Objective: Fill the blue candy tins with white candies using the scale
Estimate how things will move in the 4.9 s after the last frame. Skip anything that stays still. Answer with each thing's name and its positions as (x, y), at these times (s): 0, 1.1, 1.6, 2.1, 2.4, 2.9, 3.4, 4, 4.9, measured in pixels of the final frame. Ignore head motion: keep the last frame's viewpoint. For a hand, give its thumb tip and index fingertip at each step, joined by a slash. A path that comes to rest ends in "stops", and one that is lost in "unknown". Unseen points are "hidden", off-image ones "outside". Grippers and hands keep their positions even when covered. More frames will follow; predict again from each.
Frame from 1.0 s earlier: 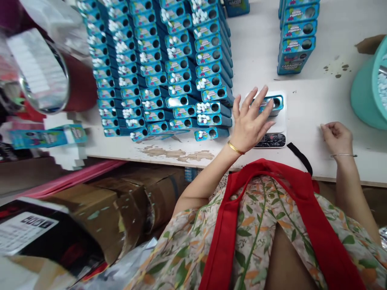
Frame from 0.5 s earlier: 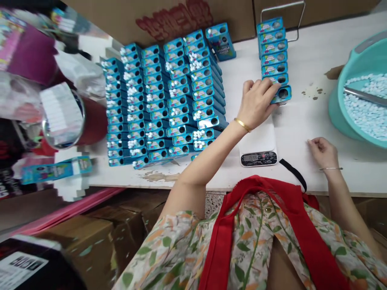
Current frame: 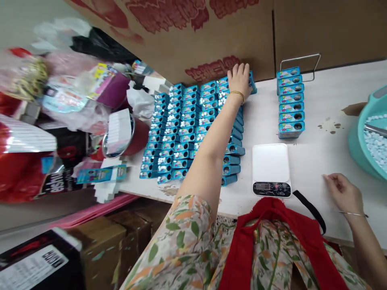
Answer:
blue candy tin: (248, 81) (269, 167) (269, 164) stops
left hand: (258, 81)/(254, 69) (262, 181)/(261, 163) (251, 205)/(254, 198) (250, 200)/(252, 197) stops

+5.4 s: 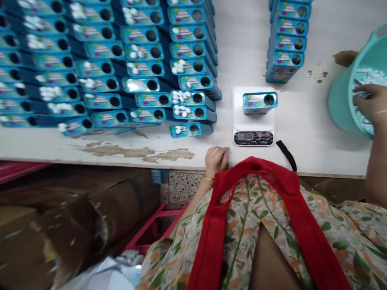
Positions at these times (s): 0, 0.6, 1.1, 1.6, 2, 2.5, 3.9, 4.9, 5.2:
blue candy tin: (260, 102) (260, 102) (260, 102) (260, 102) (260, 102) (260, 102) (260, 102) (260, 102) (301, 77)
handful of white candies: hidden (325, 79) (279, 94) (290, 79) (290, 96) (269, 99) hidden hidden hidden
left hand: (227, 151)/(229, 150) (228, 150)/(230, 149) (228, 150)/(231, 149) (229, 150)/(231, 150) (230, 150)/(231, 149) (229, 150)/(231, 150) (246, 112)/(240, 80) (251, 110)/(247, 84) (293, 90)/(292, 72)
right hand: (351, 99)/(356, 94) (307, 92)/(318, 84) (270, 107)/(265, 96) (272, 90)/(279, 87) (287, 94)/(293, 93) (264, 93)/(269, 92) (265, 121)/(266, 120) (280, 125)/(280, 128) (282, 124)/(280, 129)

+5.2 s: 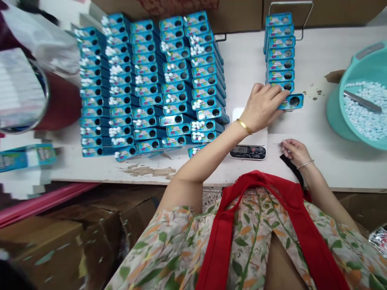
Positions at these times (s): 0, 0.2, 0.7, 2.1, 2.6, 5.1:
blue candy tin: (290, 102) (289, 100) (266, 99) stops
blue candy tin: (195, 151) (195, 151) (200, 151) (240, 119) stops
left hand: (287, 112)/(284, 98) (288, 106)/(289, 95) (211, 156)/(203, 146) (227, 164)/(226, 160) (227, 164)/(227, 159) (229, 169)/(231, 167)
right hand: (282, 141)/(283, 145) (282, 142)/(284, 146) (271, 131)/(267, 127) (271, 140)/(274, 138) (248, 115)/(246, 114) (364, 112)/(366, 109)

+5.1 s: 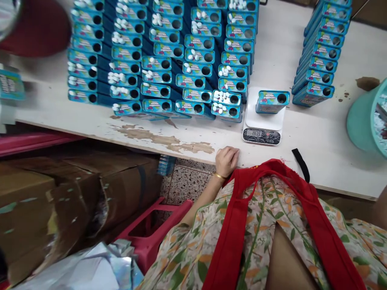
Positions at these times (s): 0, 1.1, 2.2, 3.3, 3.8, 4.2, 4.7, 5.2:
blue candy tin: (272, 101) (272, 101) (272, 101) (272, 101) (272, 101) (272, 101) (298, 109) (317, 104)
left hand: (238, 152)/(239, 151) (235, 149)/(237, 145) (229, 145)/(229, 144) (230, 144)/(232, 144) (230, 143)/(232, 144) (233, 144)/(234, 141) (294, 115)/(298, 97) (295, 114)/(297, 98)
right hand: (381, 128)/(385, 125) (297, 92)/(297, 83) unknown

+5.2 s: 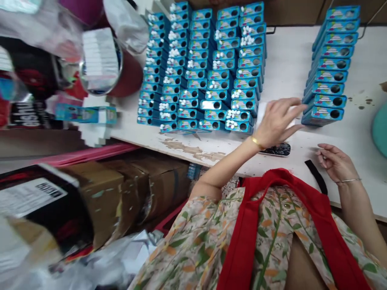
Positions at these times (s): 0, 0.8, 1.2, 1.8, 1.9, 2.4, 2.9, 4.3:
blue candy tin: (238, 126) (255, 119) (283, 114) (280, 116) stops
left hand: (300, 125)/(301, 109) (260, 124)/(257, 125) (292, 110)/(285, 114) (241, 157)/(239, 152) (242, 159)/(240, 153) (260, 149)/(255, 126) (294, 143)/(294, 111) (251, 149)/(250, 135)
right hand: (318, 151)/(319, 146) (298, 153)/(298, 149) (301, 152)/(300, 153) (300, 132)/(307, 138) (299, 119)/(308, 126) (294, 107)/(294, 102) (292, 130)/(286, 112) outside

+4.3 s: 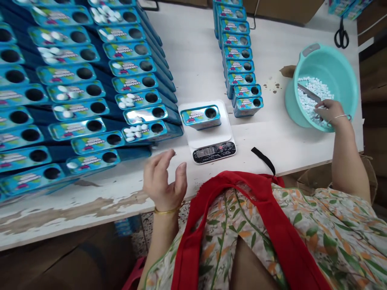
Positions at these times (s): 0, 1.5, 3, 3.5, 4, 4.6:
handful of white candies: (320, 108) (220, 94) (228, 101) hidden hidden hidden
left hand: (185, 165)/(172, 150) (190, 176)/(187, 167) (190, 177)/(186, 168) (191, 177)/(185, 170) (193, 175)/(190, 168) (215, 136)/(192, 112)
right hand: (310, 111)/(315, 106) (206, 105)/(211, 102) (213, 108)/(209, 103) (284, 170)/(289, 166) (284, 154)/(282, 154) (197, 91)/(206, 97)

